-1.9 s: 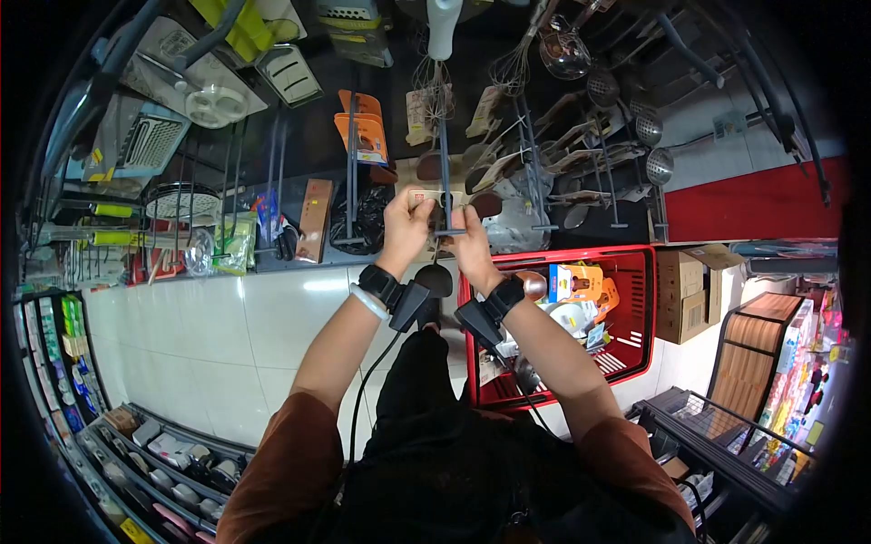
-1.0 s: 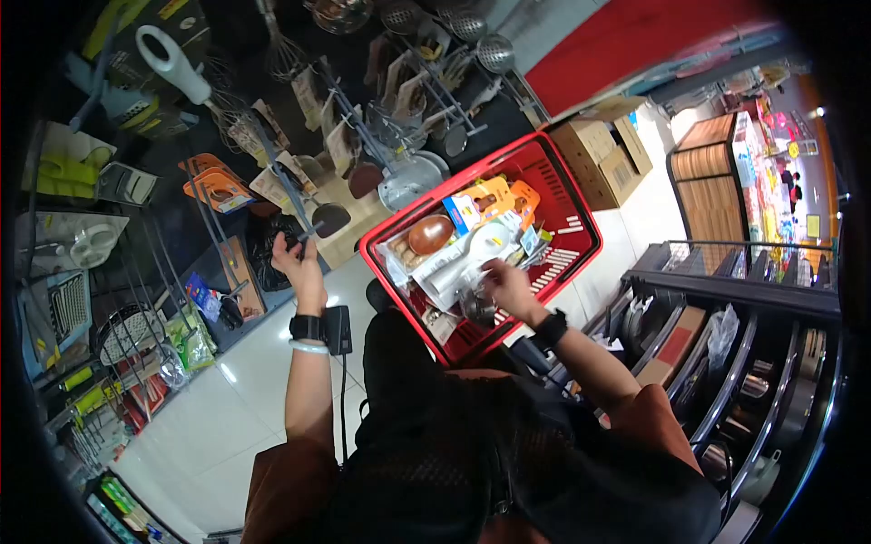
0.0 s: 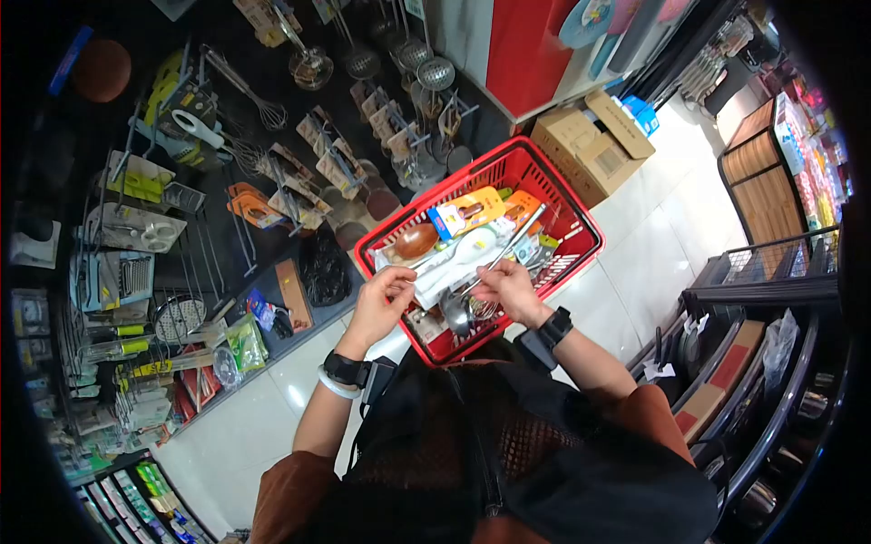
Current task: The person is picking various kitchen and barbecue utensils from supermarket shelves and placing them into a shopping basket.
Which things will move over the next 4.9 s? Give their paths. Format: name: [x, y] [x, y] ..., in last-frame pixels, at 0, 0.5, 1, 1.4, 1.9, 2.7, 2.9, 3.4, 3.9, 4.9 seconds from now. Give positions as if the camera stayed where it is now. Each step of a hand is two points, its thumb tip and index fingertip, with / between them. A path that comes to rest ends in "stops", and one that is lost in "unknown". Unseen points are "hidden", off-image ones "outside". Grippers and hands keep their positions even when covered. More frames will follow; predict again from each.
steel skimmer with light blue tag: [486, 273] [435, 236] [387, 179] [394, 116] [377, 72] [364, 44] stops
steel perforated skimmer: hidden hidden hidden hidden hidden [489, 287] [488, 287] [489, 219] [435, 125] [379, 68]
left hand: [411, 286]/[413, 272] [432, 178]/[426, 151] [366, 110]/[339, 62] [382, 40]/outside [366, 10]/outside [347, 58]/[330, 36] [373, 142]/[366, 108] [479, 198]/[477, 167] [432, 39]/[420, 12] outside
right hand: [481, 264]/[484, 271] [432, 257]/[443, 253] [387, 204]/[385, 146] [384, 141]/[390, 77] [378, 111]/[387, 48] [502, 271]/[515, 272] [491, 274]/[494, 277] [481, 226]/[488, 206] [437, 141]/[456, 86] [522, 217]/[527, 202]

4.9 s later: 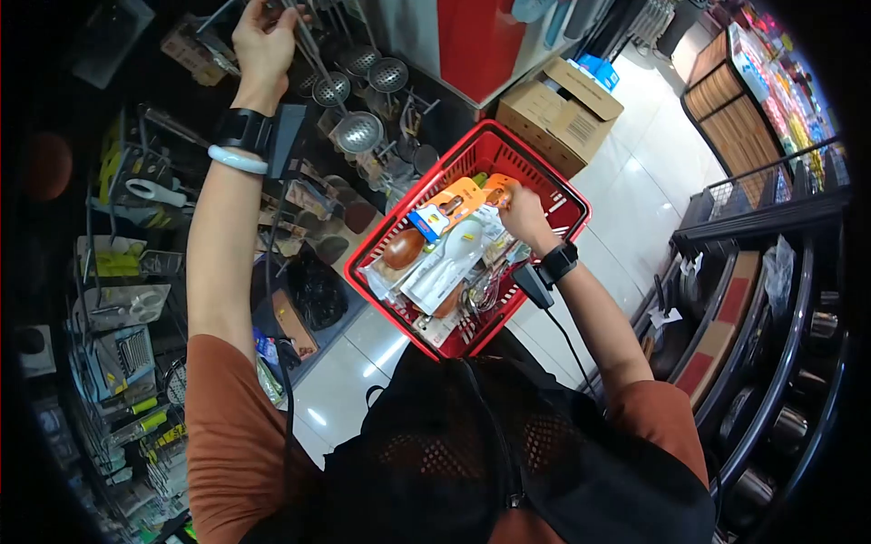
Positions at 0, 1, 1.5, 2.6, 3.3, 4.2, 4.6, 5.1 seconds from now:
shiny steel ladle with label card: [494, 272] [484, 279] [403, 228] [281, 123] [257, 94] [250, 84] stops
blue-handled whisk on green card: hidden [520, 247] hidden hidden hidden [516, 248] [519, 239] [339, 239]
left hand: [289, 6]/outside [415, 248]/[414, 225] [398, 225]/[391, 206] [254, 121]/[245, 99] [228, 79]/[222, 68] [341, 262]/[316, 231] [396, 270]/[394, 244] [338, 242]/[301, 217]
right hand: [505, 204]/[507, 187] [472, 261]/[477, 265] [416, 247]/[418, 196] [311, 153]/[274, 97] [455, 200]/[462, 155] [492, 263]/[497, 264] [507, 277]/[509, 262] [397, 297]/[374, 268]

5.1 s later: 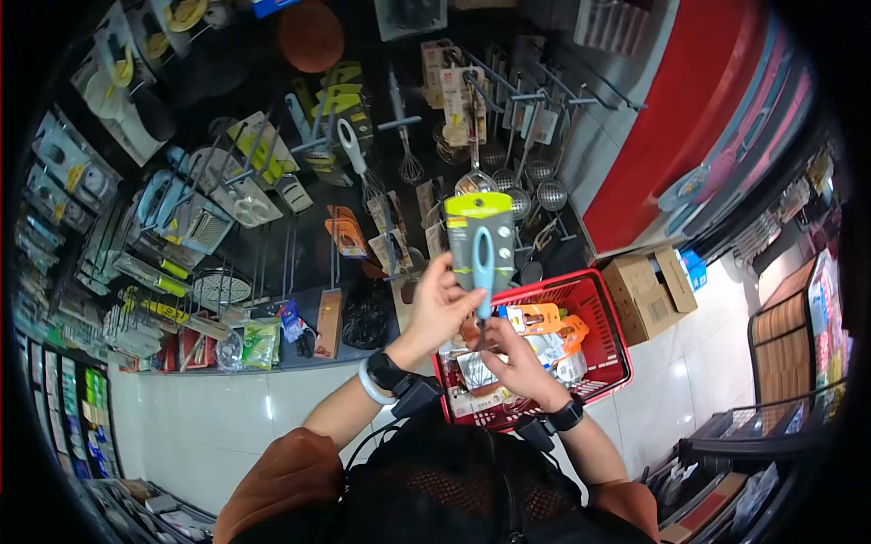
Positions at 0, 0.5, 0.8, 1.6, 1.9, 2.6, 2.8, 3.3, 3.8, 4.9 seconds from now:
blue-handled whisk on green card: [483, 286] [397, 251] [365, 232] [356, 199] [358, 184] [358, 176] [358, 176] [358, 176] hidden hidden
white-handled whisk on green card: hidden hidden hidden hidden hidden [547, 382] [554, 382] [509, 317] [373, 254] [356, 221]
left hand: [480, 287]/[465, 254] [398, 260]/[375, 231] [367, 238]/[345, 212] [354, 198]/[337, 176] [352, 182]/[337, 166] [395, 300]/[386, 281] [423, 313]/[416, 291] [493, 305]/[510, 289] [363, 248]/[362, 233] [354, 220]/[350, 206]
right hand: [484, 351]/[483, 321] [423, 312]/[411, 266] [393, 293]/[380, 245] [416, 294]/[421, 243] [527, 346]/[544, 323] [530, 372]/[532, 382] [542, 369]/[535, 378] [516, 392]/[499, 372] [403, 318]/[406, 262] [395, 299]/[388, 244]

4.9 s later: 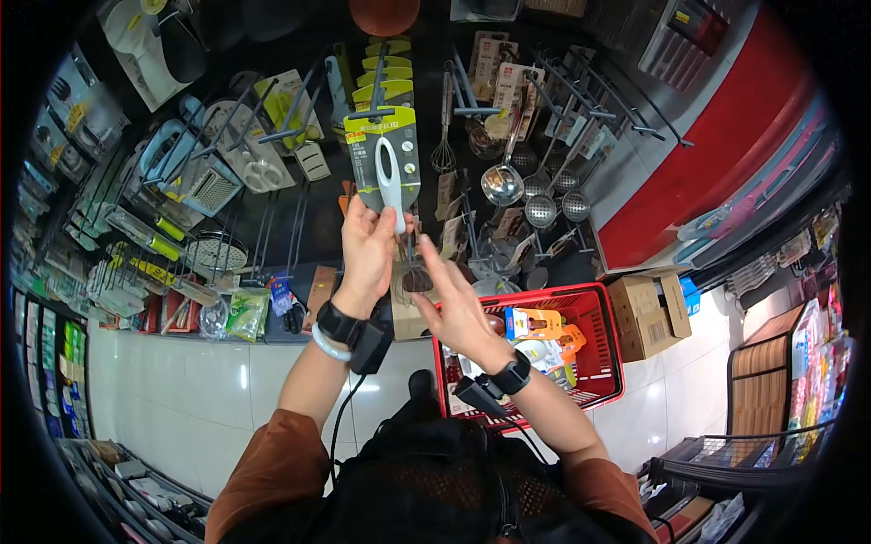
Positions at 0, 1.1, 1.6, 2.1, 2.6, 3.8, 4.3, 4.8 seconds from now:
white-handled whisk on green card: [395, 204] [392, 157] [392, 157] [392, 157] hidden hidden hidden hidden
white-handled whisk on green card: hidden [543, 381] [507, 322] [415, 257] [396, 216] [392, 181] stops
white rice paddle in white packaging: [531, 358] [531, 358] [531, 358] [531, 358] [531, 358] [508, 366] [554, 332] [423, 224]
left hand: [394, 203]/[390, 187] [412, 285]/[405, 264] [500, 323]/[491, 275] [417, 245]/[399, 208] [397, 197]/[386, 168] [413, 328]/[402, 295] [503, 404]/[508, 378] [396, 354]/[394, 331]
right hand: [425, 293]/[431, 235] [540, 385]/[538, 389] [504, 381]/[508, 358] [427, 323]/[424, 296] [408, 289]/[410, 260] [499, 365]/[521, 367] [530, 377]/[590, 338] [402, 375]/[480, 286]

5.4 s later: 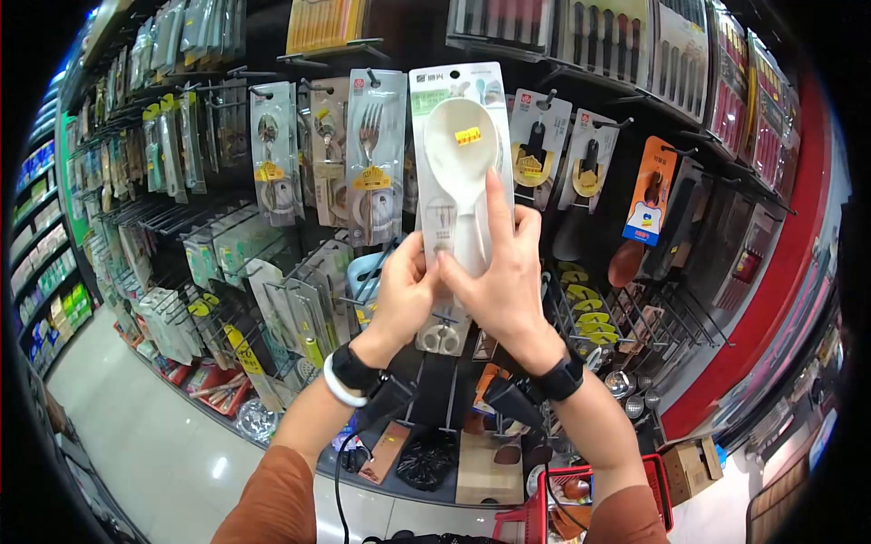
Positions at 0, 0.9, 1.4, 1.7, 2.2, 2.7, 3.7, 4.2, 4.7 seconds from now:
white rice paddle in white packaging: [463, 177] [392, 170] stops
wooden rice paddle on orange card: [610, 482] [610, 482] [610, 482] [603, 483] [675, 436] [690, 261] [644, 224] [631, 266] [631, 266]
left hand: [446, 254]/[448, 232] [433, 312]/[400, 270] [452, 327]/[438, 303] [445, 334]/[439, 306] [461, 331]/[453, 307] [639, 356]/[654, 312] [638, 324]/[642, 292] [617, 324]/[620, 307] [613, 355]/[619, 325]
right hand: [455, 254]/[506, 169] [651, 400]/[678, 378] [594, 508]/[593, 511] [589, 482]/[597, 488] [657, 459]/[691, 447] [699, 299]/[720, 256] [681, 290]/[695, 248] [649, 483]/[655, 472] [592, 508]/[604, 510]

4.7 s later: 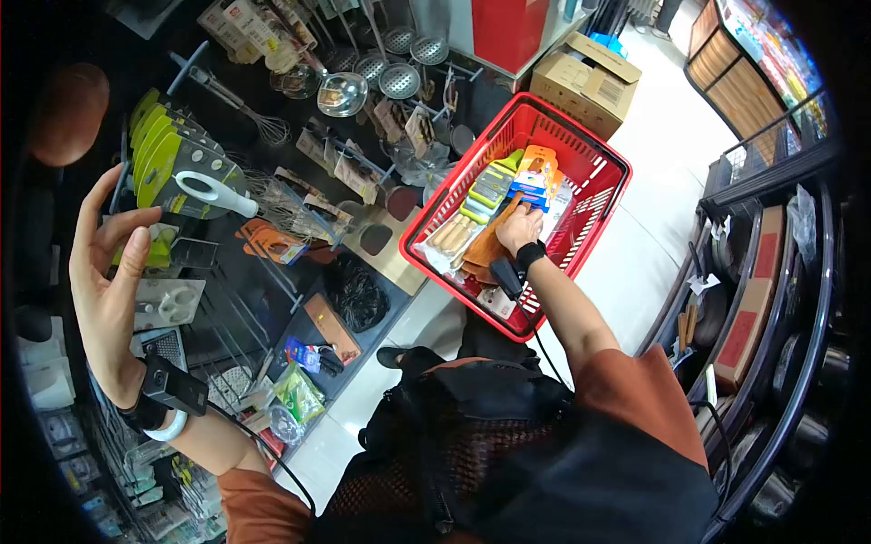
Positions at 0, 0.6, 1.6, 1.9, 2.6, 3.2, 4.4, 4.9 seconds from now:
lime green handled grater: [493, 185] [493, 185] [491, 184] [495, 182] [294, 301] [225, 285] [171, 225] [171, 225]
left hand: [146, 223]/[122, 169] [151, 226]/[123, 168] [147, 239]/[121, 175] [78, 251]/[56, 229] [273, 321]/[266, 290] [200, 305]/[189, 281] [103, 296]/[100, 244] [113, 301]/[109, 248]
right hand: [504, 219]/[522, 207] [495, 196]/[505, 197] [490, 175]/[493, 181] [508, 165]/[507, 165] [404, 314]/[391, 301] [278, 303]/[251, 268] [487, 196]/[496, 201] [500, 211]/[499, 212]

